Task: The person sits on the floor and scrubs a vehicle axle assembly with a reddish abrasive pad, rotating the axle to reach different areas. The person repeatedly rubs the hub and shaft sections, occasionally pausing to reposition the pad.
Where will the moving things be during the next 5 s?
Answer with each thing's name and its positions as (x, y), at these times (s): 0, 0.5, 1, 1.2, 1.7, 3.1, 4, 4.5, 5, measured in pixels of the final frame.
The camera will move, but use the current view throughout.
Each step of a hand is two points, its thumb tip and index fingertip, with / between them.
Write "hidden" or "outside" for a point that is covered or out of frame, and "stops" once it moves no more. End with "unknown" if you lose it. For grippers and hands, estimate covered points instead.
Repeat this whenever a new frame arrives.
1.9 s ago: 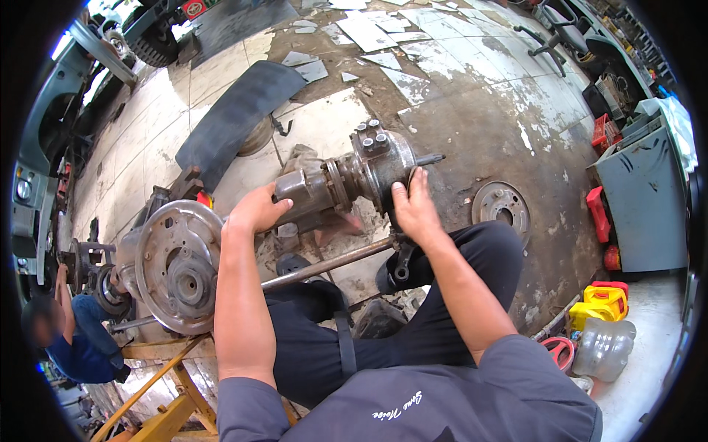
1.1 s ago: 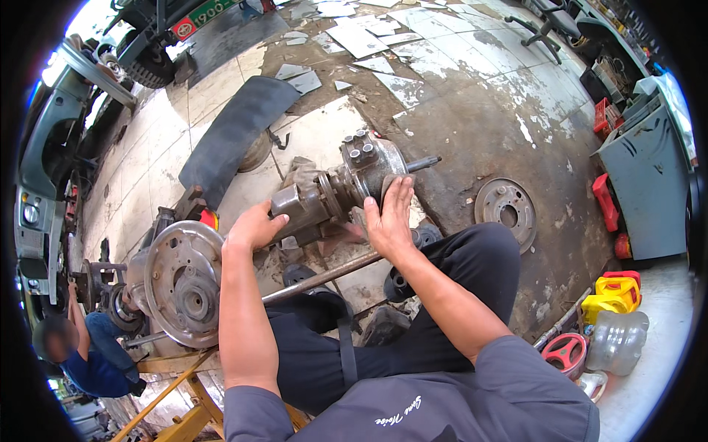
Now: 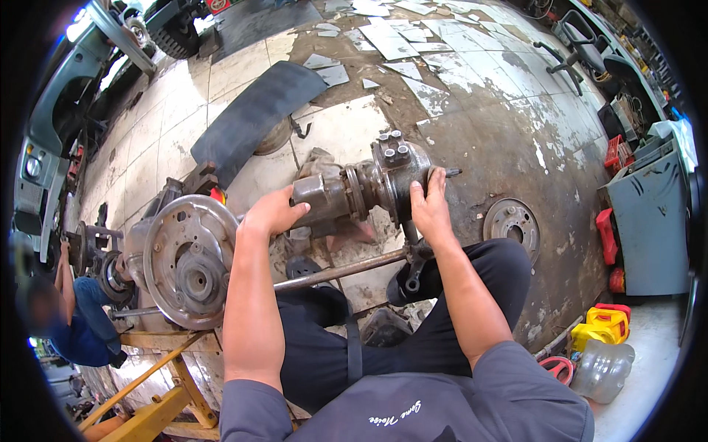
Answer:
reddish abrasive pad: hidden (410, 173) (407, 171) (408, 172) (413, 171) (366, 177) (368, 191) (381, 197) (434, 127)
left hand: (306, 207)/(290, 192) (310, 206)/(294, 188) (309, 205)/(294, 189) (310, 205)/(295, 188) (310, 204)/(296, 191) (348, 175)/(355, 174) (354, 182)/(359, 178) (354, 193)/(357, 182) (337, 210)/(339, 173)
right hand: (418, 184)/(438, 168) (415, 209)/(408, 176) (412, 210)/(409, 172) (413, 210)/(410, 171) (422, 210)/(415, 169) (394, 174)/(396, 157) (374, 212)/(370, 165) (392, 170)/(366, 186) (428, 145)/(427, 141)

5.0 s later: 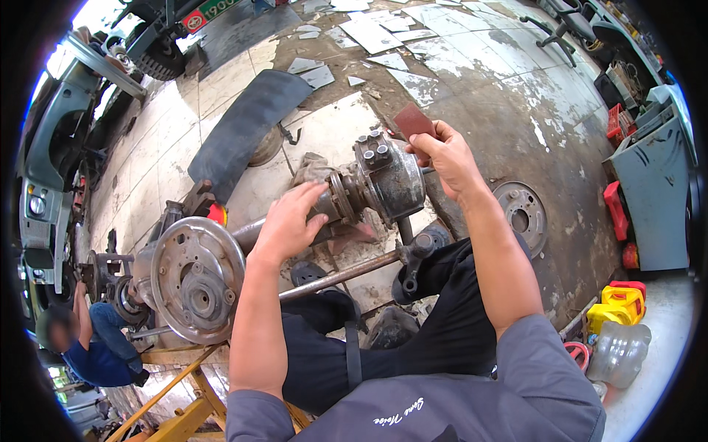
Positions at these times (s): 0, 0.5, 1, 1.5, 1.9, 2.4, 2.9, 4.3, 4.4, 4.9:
reddish abrasive pad: (414, 123) (407, 142) (401, 133) (405, 143) (401, 147) hidden hidden (418, 188) (417, 158) (403, 153)
left hand: (326, 218)/(323, 181) (320, 213)/(314, 178) (308, 214)/(303, 187) (306, 212)/(302, 187) (302, 212)/(297, 189) (300, 208)/(293, 186) (291, 210)/(282, 188) stops
right hand: (409, 142)/(409, 138) (401, 151)/(411, 141) (395, 130)/(404, 143) (400, 140)/(407, 149) (395, 140)/(401, 150) (394, 134)/(400, 145) (395, 138)/(402, 148) (405, 158)/(417, 172) (409, 140)/(417, 158) (400, 134)/(407, 149)

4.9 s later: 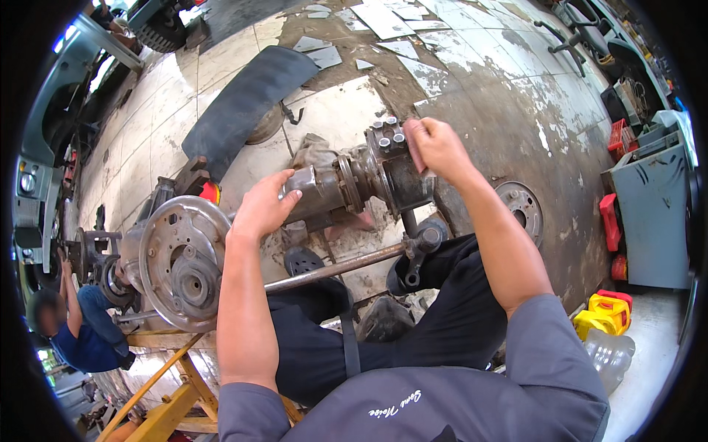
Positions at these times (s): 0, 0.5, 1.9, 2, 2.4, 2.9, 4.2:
left hand: (295, 194)/(288, 173) (297, 197)/(289, 176) (306, 192)/(298, 172) (307, 192)/(299, 172) (309, 190)/(300, 171) (307, 188)/(299, 172) (299, 198)/(290, 177)
right hand: (414, 124)/(418, 140) (413, 127)/(416, 143) (408, 126)/(404, 123) (409, 125)/(404, 122) (412, 123)/(404, 120) (414, 116)/(407, 121) (406, 127)/(404, 140)

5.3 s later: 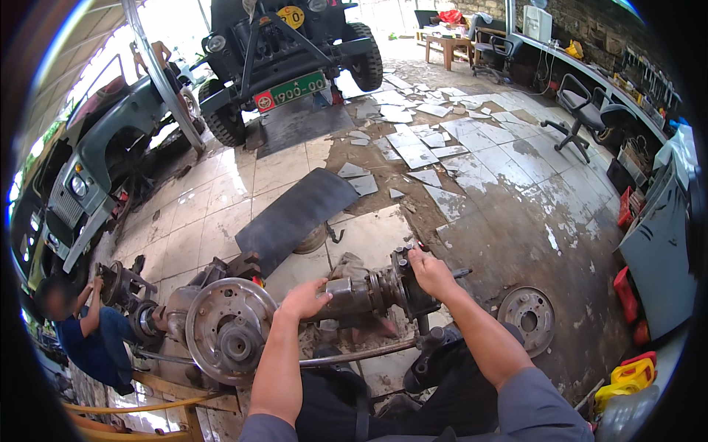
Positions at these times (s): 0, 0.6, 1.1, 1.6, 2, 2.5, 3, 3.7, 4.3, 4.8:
reddish abrasive pad: (418, 249) (428, 250) (426, 253) (428, 257) (436, 248) (431, 251) (427, 254) hidden hidden hidden
left hand: (331, 295)/(326, 280) (325, 298)/(320, 282) (327, 300)/(322, 283) (326, 300)/(320, 285) (321, 304)/(317, 288) (313, 300)/(308, 285) (322, 297)/(316, 282) (329, 295)/(322, 280) stops
right hand: (412, 253)/(418, 249) (423, 257)/(425, 246) (429, 282)/(418, 250) (430, 285)/(416, 256) (440, 272)/(431, 251) (435, 250)/(428, 241) (425, 287)/(417, 252) (429, 284)/(424, 247) (435, 279)/(427, 243) (429, 283)/(430, 245)

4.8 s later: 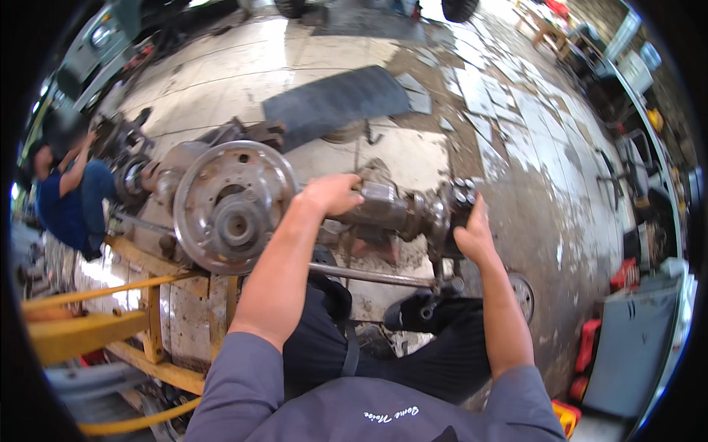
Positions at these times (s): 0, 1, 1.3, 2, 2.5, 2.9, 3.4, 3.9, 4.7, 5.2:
right hand: (463, 229)/(478, 192) (468, 226)/(475, 190) (468, 227)/(475, 192) (471, 227)/(473, 188) (477, 231)/(476, 187) (474, 229)/(474, 187) (477, 234)/(478, 193) (475, 228)/(476, 191) (477, 232)/(476, 194) (481, 230)/(479, 195)

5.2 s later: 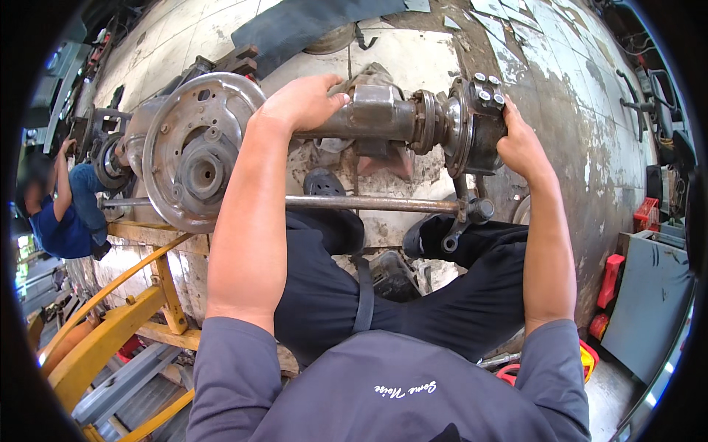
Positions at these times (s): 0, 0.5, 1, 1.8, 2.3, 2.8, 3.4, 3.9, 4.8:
reddish abrasive pad: hidden hidden hidden hidden hidden hidden (513, 97) (460, 92) (402, 64)
metal steering knuckle hub with shaft: (478, 126) (483, 130) (477, 128) (479, 127) (477, 128) (479, 126) (495, 133) stops
left hand: (345, 97)/(334, 79) (341, 94)/(331, 75) (341, 93)/(331, 75) (341, 92)/(333, 74) (340, 98)/(331, 79) (338, 102)/(330, 82) (342, 96)/(338, 74) (435, 98)/(436, 93) (415, 58)/(406, 46)
right hand: (512, 140)/(506, 97) (516, 144)/(509, 104) (516, 142)/(508, 103) (518, 137)/(508, 98) (520, 142)/(511, 105) (512, 136)/(507, 101) (528, 114)/(524, 98) (489, 98)/(474, 77) (463, 95)/(449, 78)

